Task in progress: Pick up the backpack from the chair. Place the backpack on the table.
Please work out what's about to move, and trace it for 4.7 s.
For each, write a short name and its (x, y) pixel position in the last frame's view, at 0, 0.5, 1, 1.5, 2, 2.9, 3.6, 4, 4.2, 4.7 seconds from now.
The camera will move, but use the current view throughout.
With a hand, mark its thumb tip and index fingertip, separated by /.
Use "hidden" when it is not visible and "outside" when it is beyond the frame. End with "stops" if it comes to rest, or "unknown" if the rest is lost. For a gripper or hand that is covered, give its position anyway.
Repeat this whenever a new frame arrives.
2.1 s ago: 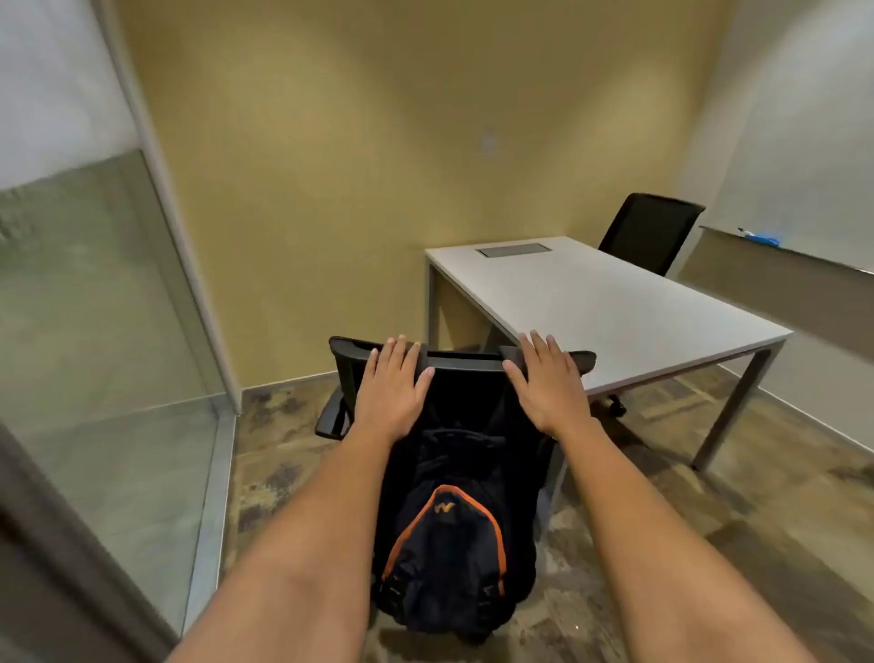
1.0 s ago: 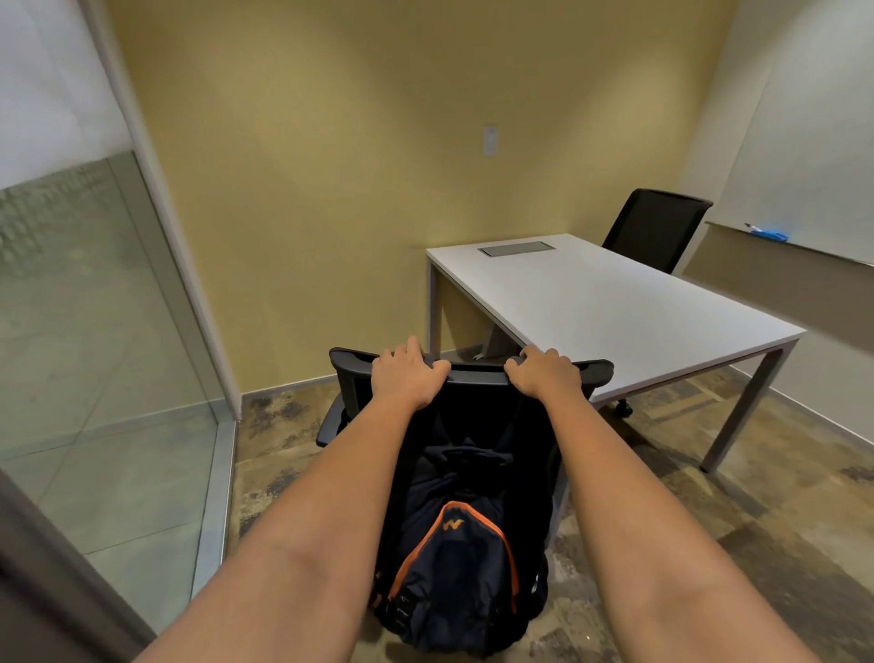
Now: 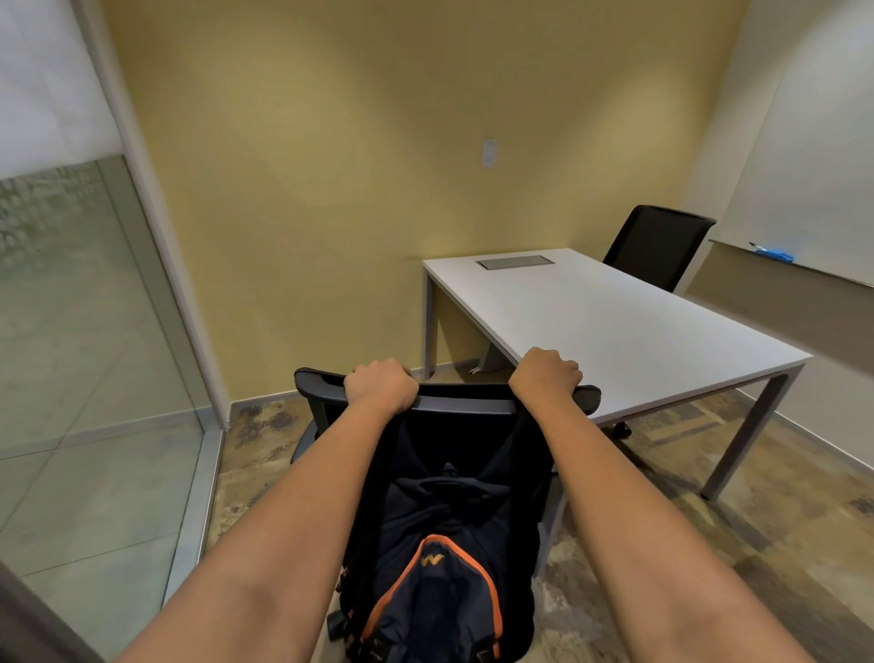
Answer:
black backpack with orange zipper: (437, 567) (457, 565) (463, 570) (452, 598) (433, 587) (324, 593) (149, 543) (143, 436) (151, 374) (178, 290)
black office chair: (451, 440) (451, 440) (451, 440) (480, 453) (463, 449) (499, 455) stops
left hand: (397, 379)/(402, 380) (405, 381)/(411, 384) (412, 382)/(418, 382) (421, 387)/(413, 396) (394, 377)/(390, 378) (254, 380)/(264, 390) (156, 402)/(166, 411) (113, 309)/(122, 315) (100, 255)/(110, 267) (127, 179)/(134, 192)
right hand: (531, 373)/(537, 368) (586, 376)/(596, 371) (628, 399)/(635, 402) (541, 420)/(533, 386) (500, 415)/(490, 387) (301, 443)/(317, 408) (138, 301)/(163, 320) (122, 201)/(141, 212) (181, 151)/(203, 171) (241, 215)/(242, 231)

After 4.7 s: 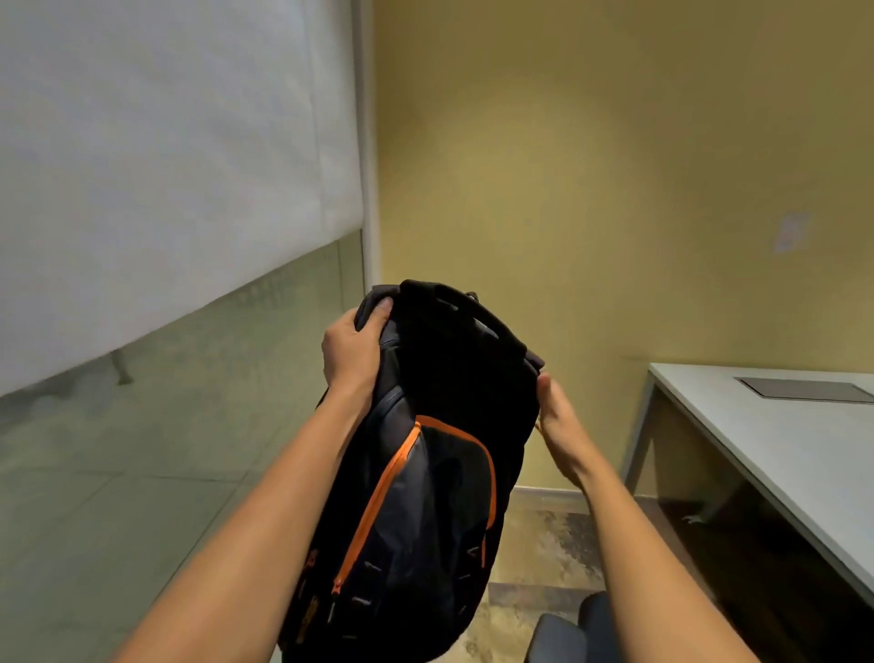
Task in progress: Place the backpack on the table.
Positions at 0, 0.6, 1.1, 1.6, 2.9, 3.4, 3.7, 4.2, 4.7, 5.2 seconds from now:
black backpack with orange zipper: (417, 478) (442, 387) (485, 342) (546, 318) (711, 283) (736, 287) (735, 291) (730, 305) (735, 306) (737, 309)
left hand: (386, 297)/(390, 315) (403, 275)/(402, 298) (462, 242)/(457, 264) (530, 236)/(521, 256) (696, 206)/(687, 226) (719, 221)/(713, 238) (719, 225)/(714, 241) (707, 245)/(701, 255) (697, 257)/(698, 267) (708, 258)/(697, 254)
right hand: (537, 368)/(508, 370) (509, 291)/(505, 321) (550, 262)/(546, 288) (608, 248)/(604, 272) (783, 210)/(778, 232) (798, 225)/(794, 245) (794, 231)/(790, 248) (782, 260)/(785, 269) (792, 280)/(790, 290) (789, 285)/(794, 290)

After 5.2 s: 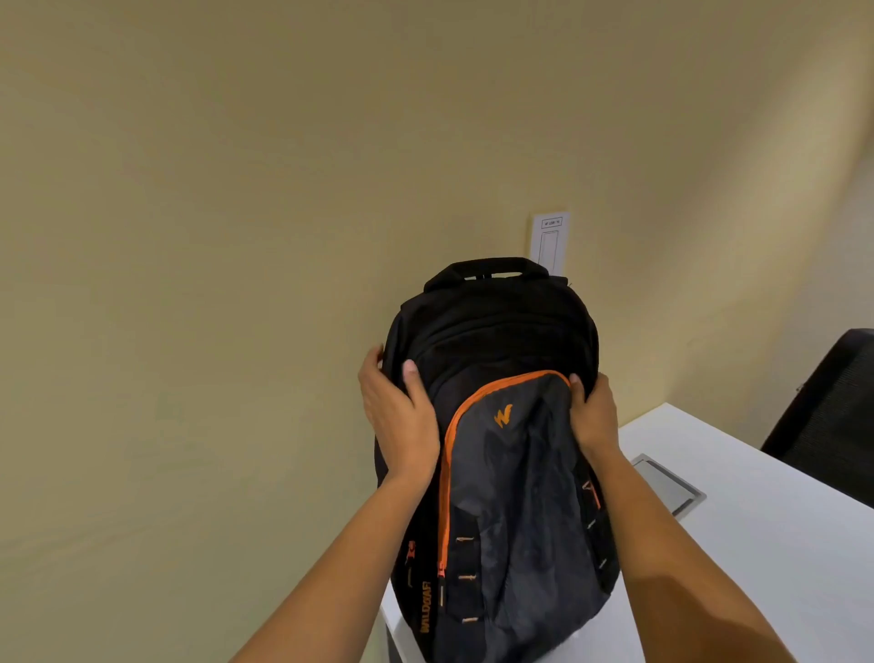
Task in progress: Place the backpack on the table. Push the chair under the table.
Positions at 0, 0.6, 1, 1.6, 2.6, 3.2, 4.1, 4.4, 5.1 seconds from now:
left hand: (405, 362)/(380, 348) (441, 437)/(418, 386) (413, 476)/(408, 418) outside/(374, 641) unknown
right hand: (575, 376)/(581, 375) (527, 460)/(560, 427) (526, 496)/(570, 458) outside unknown

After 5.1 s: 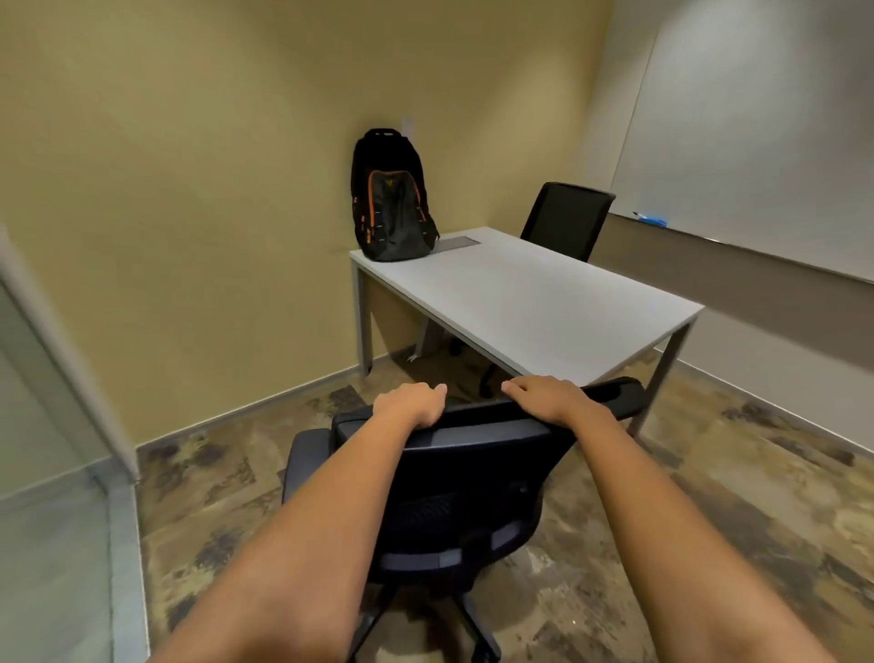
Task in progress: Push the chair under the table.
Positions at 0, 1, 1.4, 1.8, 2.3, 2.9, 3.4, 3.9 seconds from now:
black office chair: (457, 499) (468, 495) (464, 497) (443, 489) (428, 467) (421, 434) (411, 390) (397, 360)
left hand: (438, 381)/(421, 394) (480, 411)/(469, 404) (464, 397)/(463, 402) (433, 383)/(441, 382) (393, 354)/(404, 356) (376, 314)/(390, 319) (370, 278)/(382, 283) (359, 249)/(369, 256)
right hand: (504, 381)/(500, 390) (506, 400)/(495, 401) (509, 393)/(504, 410) (479, 378)/(476, 394) (433, 358)/(433, 380) (410, 320)/(407, 335) (397, 283)/(394, 297) (381, 255)/(383, 267)

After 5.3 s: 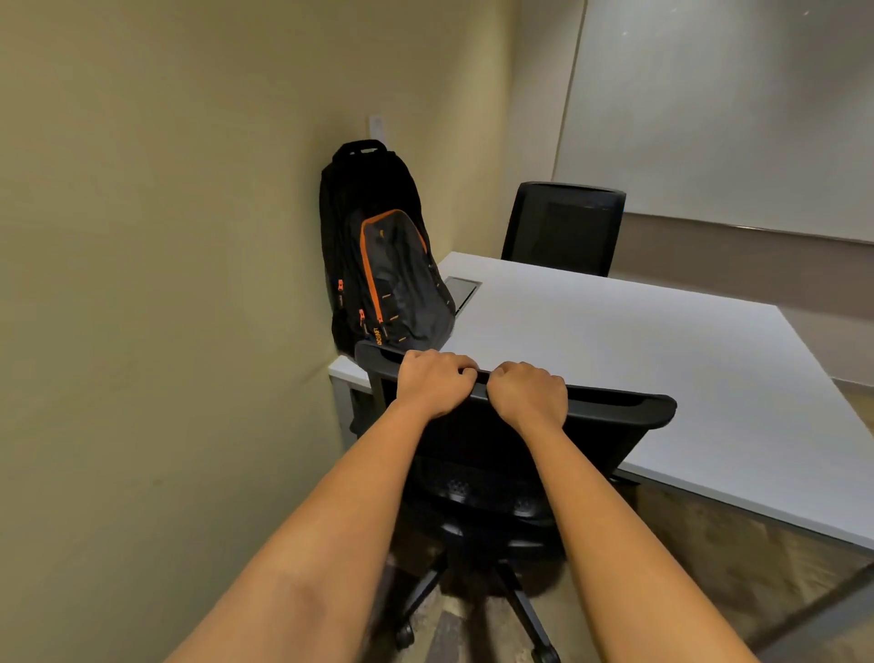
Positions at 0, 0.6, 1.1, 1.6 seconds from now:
black office chair: (489, 472) (438, 427) (435, 429) (425, 446)
left hand: (467, 364)/(477, 364) (432, 329)/(447, 335) (431, 332)/(447, 337) (425, 342)/(433, 347)
right hand: (509, 377)/(505, 390) (467, 340)/(465, 360) (468, 341)/(468, 359) (465, 363)/(467, 372)

